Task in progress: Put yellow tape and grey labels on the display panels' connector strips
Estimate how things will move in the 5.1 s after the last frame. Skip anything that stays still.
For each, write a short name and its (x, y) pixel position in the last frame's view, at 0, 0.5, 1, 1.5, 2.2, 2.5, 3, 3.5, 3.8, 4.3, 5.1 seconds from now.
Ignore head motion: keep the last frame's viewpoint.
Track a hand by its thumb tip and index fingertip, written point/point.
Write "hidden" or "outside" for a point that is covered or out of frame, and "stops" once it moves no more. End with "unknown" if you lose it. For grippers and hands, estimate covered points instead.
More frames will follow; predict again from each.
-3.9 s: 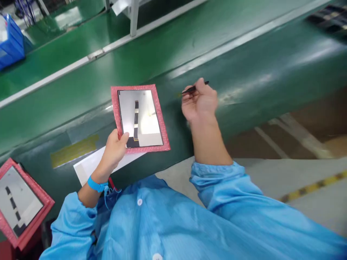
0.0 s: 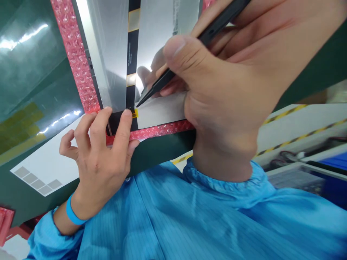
black tweezers: (190, 52) (188, 54) (173, 60) (77, 167) (50, 176) (47, 180) (50, 177) (41, 189) (42, 189) (166, 63) (159, 62)
small piece of yellow tape: (134, 113) (131, 119) (128, 124) stops
small grey label: (55, 185) (55, 185) (55, 185) (55, 185) (55, 185) (55, 185) (55, 185) (53, 198) (51, 202) (131, 114) (128, 118)
left hand: (133, 140)/(129, 114) (132, 140)/(134, 113) (147, 141)/(137, 109) (67, 188)/(53, 174) (73, 186)/(56, 172) (73, 185)/(56, 173) (73, 186)/(55, 173) (73, 185)/(55, 172) (68, 190)/(48, 174) (110, 145)/(114, 133) (114, 139)/(118, 126)
right hand: (164, 44)/(184, 56) (159, 37)/(188, 53) (158, 37)/(178, 51) (38, 170)/(86, 148) (34, 182)/(55, 170) (28, 187)/(54, 171) (37, 181)/(54, 172) (23, 201)/(48, 179) (17, 198)/(52, 175) (148, 41)/(174, 48) (132, 59)/(156, 60)

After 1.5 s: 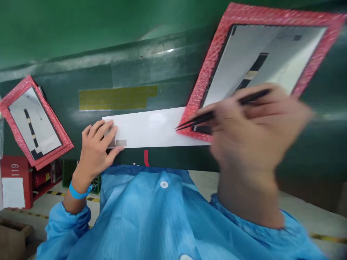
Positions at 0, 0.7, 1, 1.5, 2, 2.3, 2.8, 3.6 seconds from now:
black tweezers: (223, 110) (137, 125) (137, 125) (138, 125) (137, 126) (169, 118) (307, 85) (305, 81)
small grey label: (121, 143) (121, 143) (121, 143) (121, 143) (120, 144) (137, 139) (232, 113) (229, 115)
left hand: (124, 146)/(123, 129) (124, 149)/(122, 131) (125, 149)/(121, 131) (125, 149)/(121, 130) (125, 148)/(121, 130) (121, 149)/(118, 127) (201, 126)/(210, 119) (198, 127)/(211, 118)
right hand: (210, 97)/(224, 106) (125, 122)/(140, 123) (124, 122)/(140, 123) (127, 123)/(140, 124) (125, 126)/(138, 125) (161, 112)/(172, 116) (313, 64)/(314, 80) (278, 73)/(301, 80)

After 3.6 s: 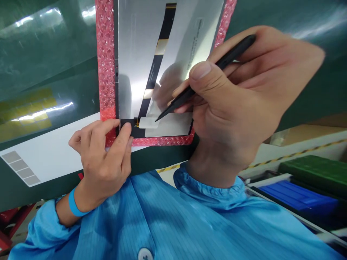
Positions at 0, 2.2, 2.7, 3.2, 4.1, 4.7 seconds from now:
black tweezers: (205, 77) hidden hidden (192, 75) (224, 60) (224, 61)
small grey label: (148, 123) hidden (145, 126) (144, 123) (140, 122) (139, 122)
left hand: (125, 140)/(133, 128) (128, 136)/(136, 131) (126, 139)/(139, 129) (127, 143)/(140, 124) (137, 140)/(144, 116) (132, 143)/(144, 119)

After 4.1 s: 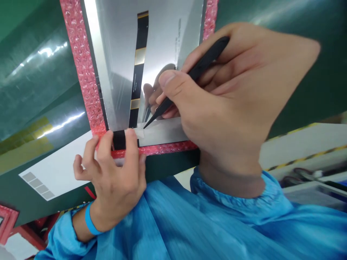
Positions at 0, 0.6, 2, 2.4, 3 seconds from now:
display panel on pink bubble wrap: (147, 58) (147, 58) (135, 77) (33, 145) outside
black tweezers: (186, 82) (190, 80) (174, 84) (154, 96) (121, 116)
small grey label: (138, 133) (137, 134) (131, 134) (37, 221) hidden
left hand: (133, 154)/(134, 132) (129, 156)/(134, 135) (129, 108)/(127, 109) (0, 218)/(6, 196) outside
right hand: (152, 74)/(179, 87) (161, 65)/(178, 81) (167, 69)/(178, 76) unknown

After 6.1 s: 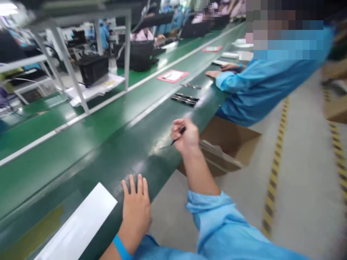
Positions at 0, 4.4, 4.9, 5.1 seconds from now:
black tweezers: (177, 136) (89, 167) stops
right hand: (183, 111)/(173, 123) (83, 161)/(85, 167) stops

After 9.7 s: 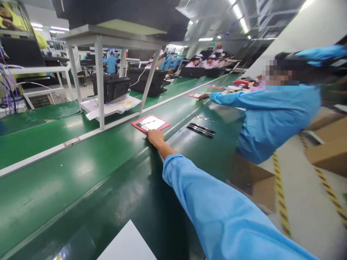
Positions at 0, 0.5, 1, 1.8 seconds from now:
display panel on pink bubble wrap: (151, 124) (146, 136) (159, 195) (176, 226)
black tweezers: hidden hidden (186, 223) (200, 233)
right hand: (146, 138)/(150, 134) (144, 152)/(147, 147) (180, 223)/(175, 213) (190, 232)/(190, 225)

